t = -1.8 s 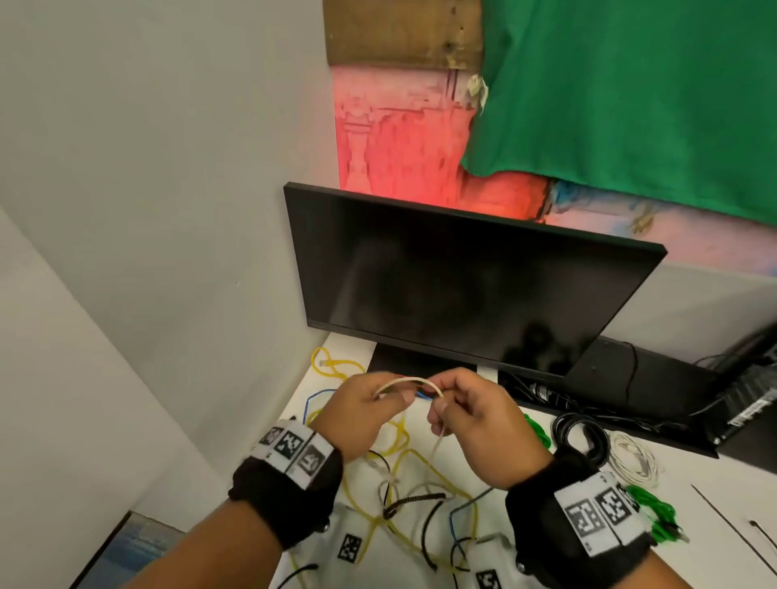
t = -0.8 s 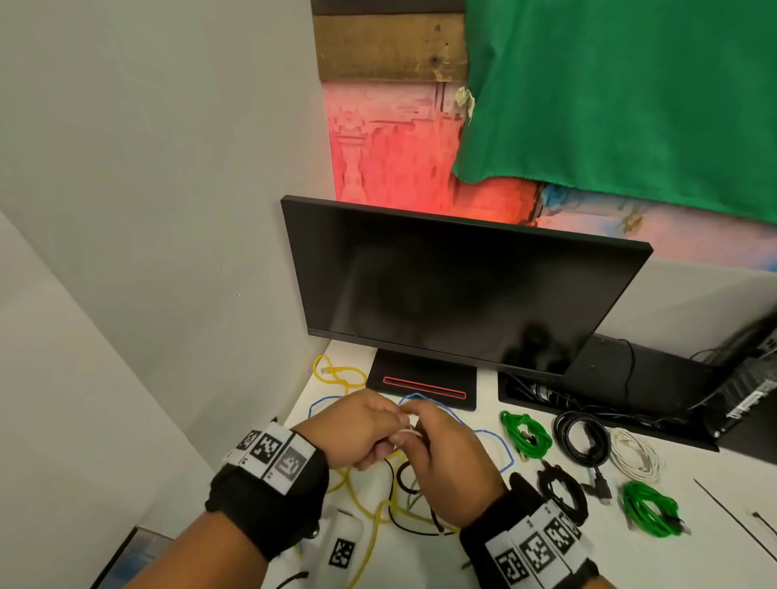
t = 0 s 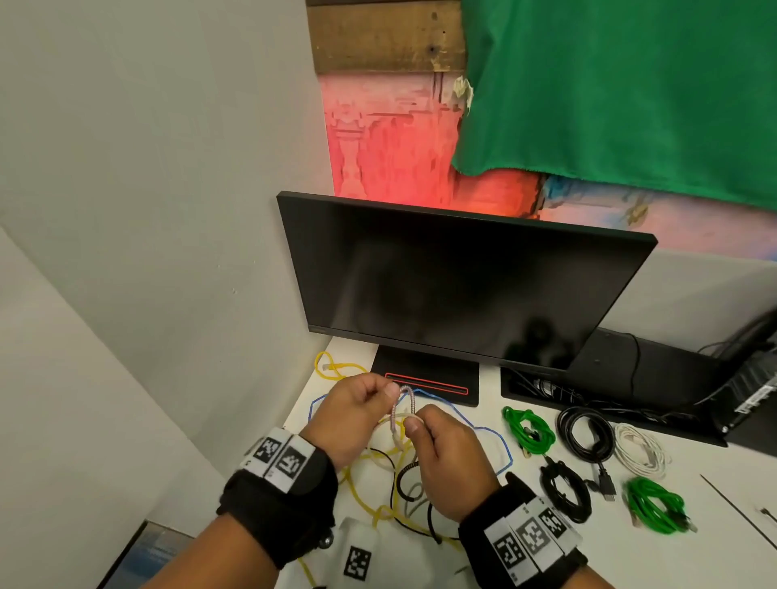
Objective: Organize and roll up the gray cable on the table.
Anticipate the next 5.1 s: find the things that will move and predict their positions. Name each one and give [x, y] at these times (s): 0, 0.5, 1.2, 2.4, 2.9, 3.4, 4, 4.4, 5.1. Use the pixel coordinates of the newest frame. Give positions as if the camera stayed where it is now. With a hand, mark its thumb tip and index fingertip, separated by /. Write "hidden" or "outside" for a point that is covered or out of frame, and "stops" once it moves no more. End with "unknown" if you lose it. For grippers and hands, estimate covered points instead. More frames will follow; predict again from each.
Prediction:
gray cable with dark end: [404, 410] [397, 417] [363, 357] [403, 415] [380, 379] [372, 383] [358, 386] [347, 408] [360, 434]
left hand: [395, 385]/[398, 405] [391, 404]/[386, 423] [334, 321]/[335, 347] [369, 395]/[343, 422] [300, 337]/[303, 366] [329, 350]/[317, 385] [347, 361]/[358, 382] [351, 361]/[360, 370] [380, 372]/[388, 418]
right hand: [407, 418]/[415, 445] [424, 411]/[420, 440] [453, 487]/[443, 461] [444, 386]/[464, 411] [475, 397]/[478, 419] [443, 441]/[435, 384] [414, 382]/[427, 404] [354, 475]/[344, 458] [379, 388]/[390, 415]

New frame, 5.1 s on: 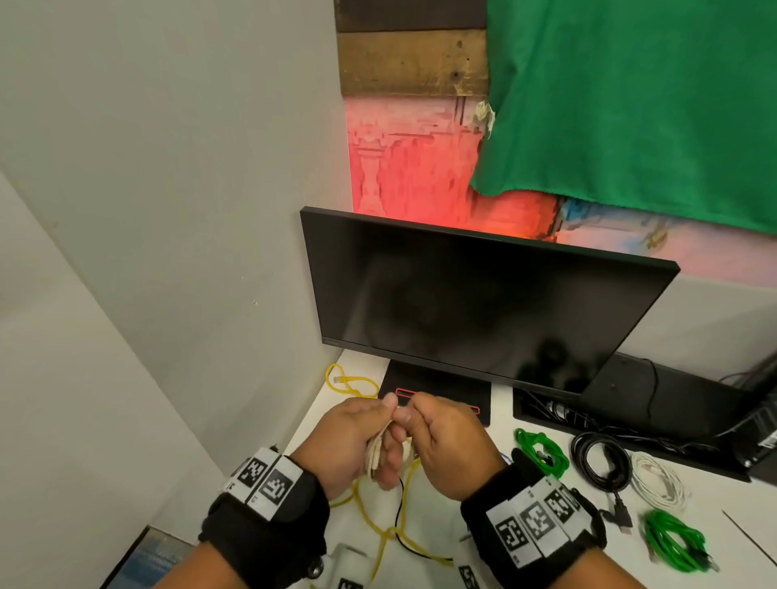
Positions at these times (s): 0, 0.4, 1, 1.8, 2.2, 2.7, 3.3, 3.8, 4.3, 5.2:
gray cable with dark end: [375, 452] [390, 410] [362, 445] [374, 437] [399, 457] [398, 428] [375, 428] [378, 416] [390, 421] [405, 471]
left hand: [397, 390]/[404, 438] [371, 376]/[362, 415] [377, 389]/[383, 413] [365, 395]/[360, 435] [389, 411]/[380, 452] [380, 394]/[385, 433] [350, 375]/[355, 415] [353, 376]/[379, 406] [361, 377]/[382, 413] [409, 458]/[413, 473]
right hand: [395, 406]/[405, 434] [414, 414]/[429, 434] [360, 493]/[371, 503] [417, 465]/[431, 478] [425, 401]/[427, 413] [366, 461]/[365, 450] [413, 430]/[408, 431] [419, 405]/[401, 414] [403, 427]/[389, 426] [409, 458]/[406, 455]

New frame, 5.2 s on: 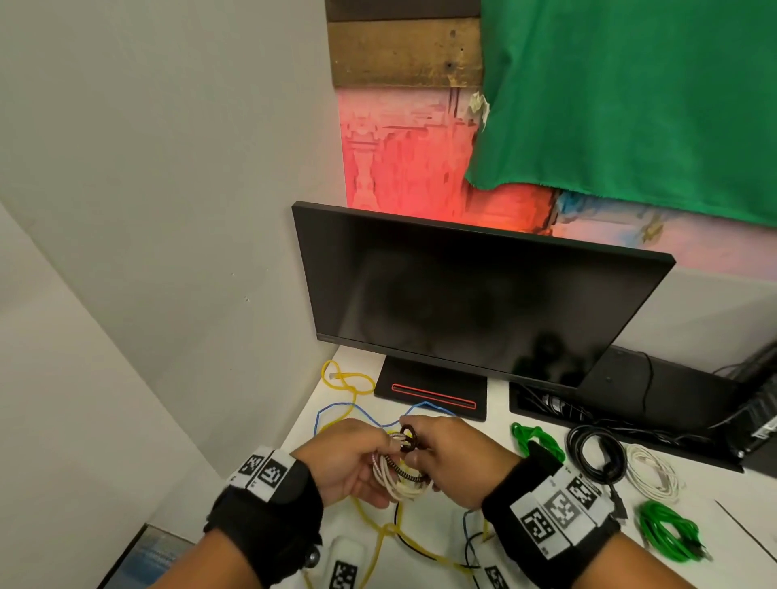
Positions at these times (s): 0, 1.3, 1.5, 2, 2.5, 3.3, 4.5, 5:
gray cable with dark end: [401, 468] [405, 442] [395, 442] [416, 449] [405, 431] [416, 399] [417, 434] [413, 437]
left hand: [404, 454]/[408, 469] [400, 445]/[404, 448] [388, 434]/[393, 442] [408, 444]/[410, 412] [398, 424]/[400, 424] [410, 404]/[421, 413] [411, 402]/[425, 422] [406, 395]/[402, 429]
right hand: [404, 454]/[402, 452] [422, 423]/[411, 423] [426, 425]/[410, 417] [425, 412]/[409, 422] [416, 411]/[409, 403] [431, 391]/[421, 386] [432, 380]/[436, 415] [420, 399]/[410, 416]

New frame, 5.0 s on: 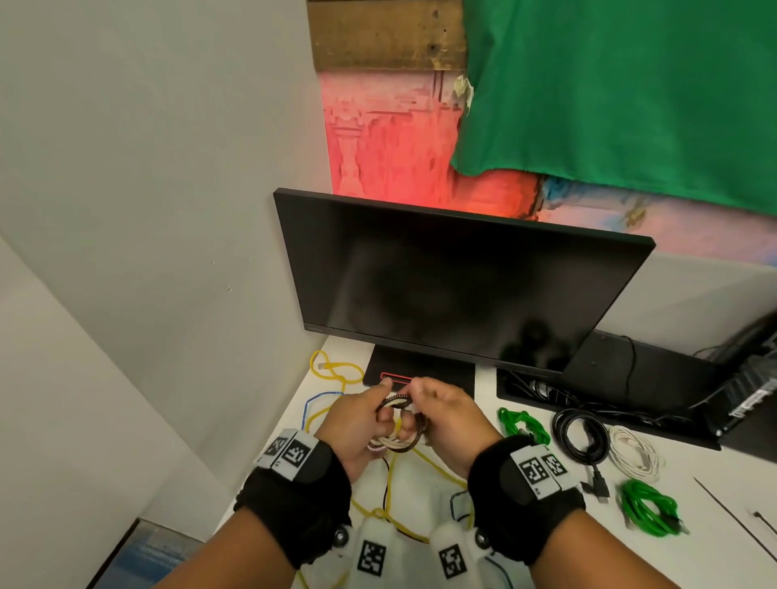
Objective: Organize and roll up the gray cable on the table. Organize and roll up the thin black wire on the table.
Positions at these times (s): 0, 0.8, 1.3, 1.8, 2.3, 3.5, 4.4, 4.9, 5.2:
gray cable with dark end: [398, 423] [625, 541] [603, 532] stops
thin black wire: [386, 474] [386, 474] [386, 474] [386, 474] [373, 462] [309, 421] [367, 392] [351, 453] [331, 420]
yellow cable: [388, 486] [403, 468] [416, 474] [412, 471] [382, 462] [350, 469] [329, 459] stops
left hand: [392, 381]/[387, 414] [405, 528]/[395, 505] [407, 528]/[393, 510] [407, 518]/[408, 518] [343, 480]/[345, 460] [323, 416]/[319, 435] [324, 438]/[327, 431] [277, 364]/[279, 407] [321, 365]/[359, 375]
right hand: [405, 384]/[395, 402] [629, 547]/[641, 546] [634, 552]/[630, 532] [482, 578]/[492, 556] [504, 515]/[501, 479] [461, 258]/[447, 291] [457, 342]/[449, 360] [447, 433]/[452, 411] [348, 449]/[345, 453]

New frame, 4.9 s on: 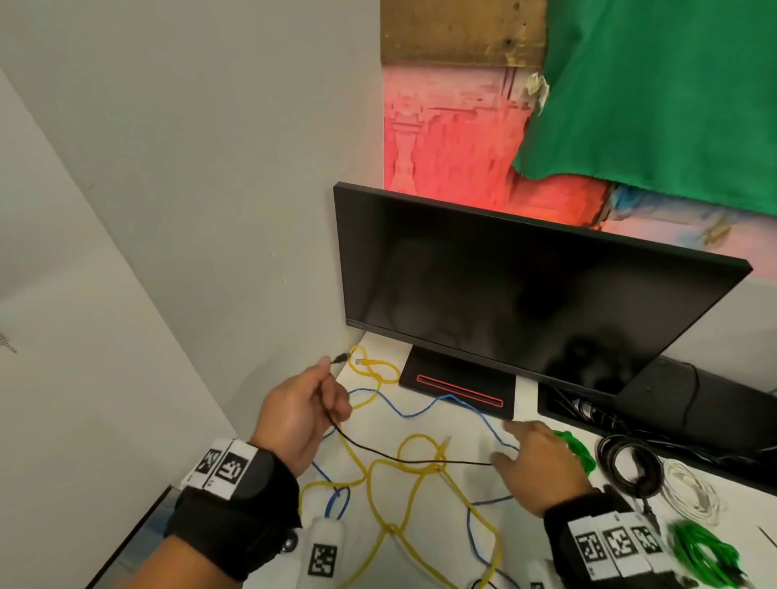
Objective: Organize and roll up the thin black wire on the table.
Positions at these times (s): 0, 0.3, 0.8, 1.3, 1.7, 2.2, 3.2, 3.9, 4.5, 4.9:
thin black wire: [401, 460] [383, 428] [414, 433] [403, 372] [412, 430] [414, 432] [411, 441] [369, 430] [400, 422] [413, 440]
left hand: [328, 360]/[329, 404] [372, 366]/[408, 379] [413, 421]/[417, 447] [361, 388]/[372, 393] [407, 425]/[420, 440] [395, 432]/[396, 432] [413, 408]/[404, 438] [364, 374]/[385, 384] [392, 391]/[397, 416] [408, 399]/[409, 433]
right hand: [490, 448]/[495, 425] [393, 454]/[390, 458] [423, 427]/[417, 444] [491, 418]/[498, 428] [412, 435]/[411, 442] [434, 413]/[441, 437] [429, 423]/[424, 443] [401, 501]/[406, 510] [428, 415]/[441, 438] [417, 424]/[426, 443]

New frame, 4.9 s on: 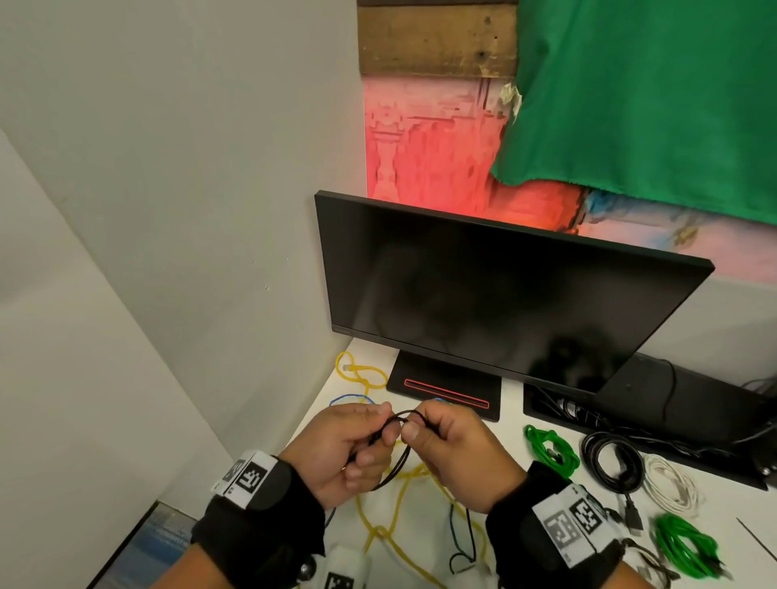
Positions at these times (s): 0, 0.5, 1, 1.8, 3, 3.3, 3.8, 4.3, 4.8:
thin black wire: [398, 443] [360, 402] [395, 425] [366, 411] [388, 421] [384, 425] [382, 427] [390, 435] [377, 424]
left hand: [390, 402]/[391, 436] [353, 375]/[369, 390] [395, 408]/[390, 447] [345, 372]/[350, 397] [374, 384]/[377, 410] [373, 387]/[366, 411] [368, 385]/[365, 410] [377, 387]/[375, 417] [365, 388]/[369, 416]
right hand: [399, 427]/[408, 446] [446, 431]/[452, 449] [393, 429]/[408, 449] [438, 444]/[450, 435] [427, 419]/[432, 435] [439, 429]/[442, 450] [416, 414]/[416, 423] [391, 415]/[374, 419] [380, 445]/[383, 431]

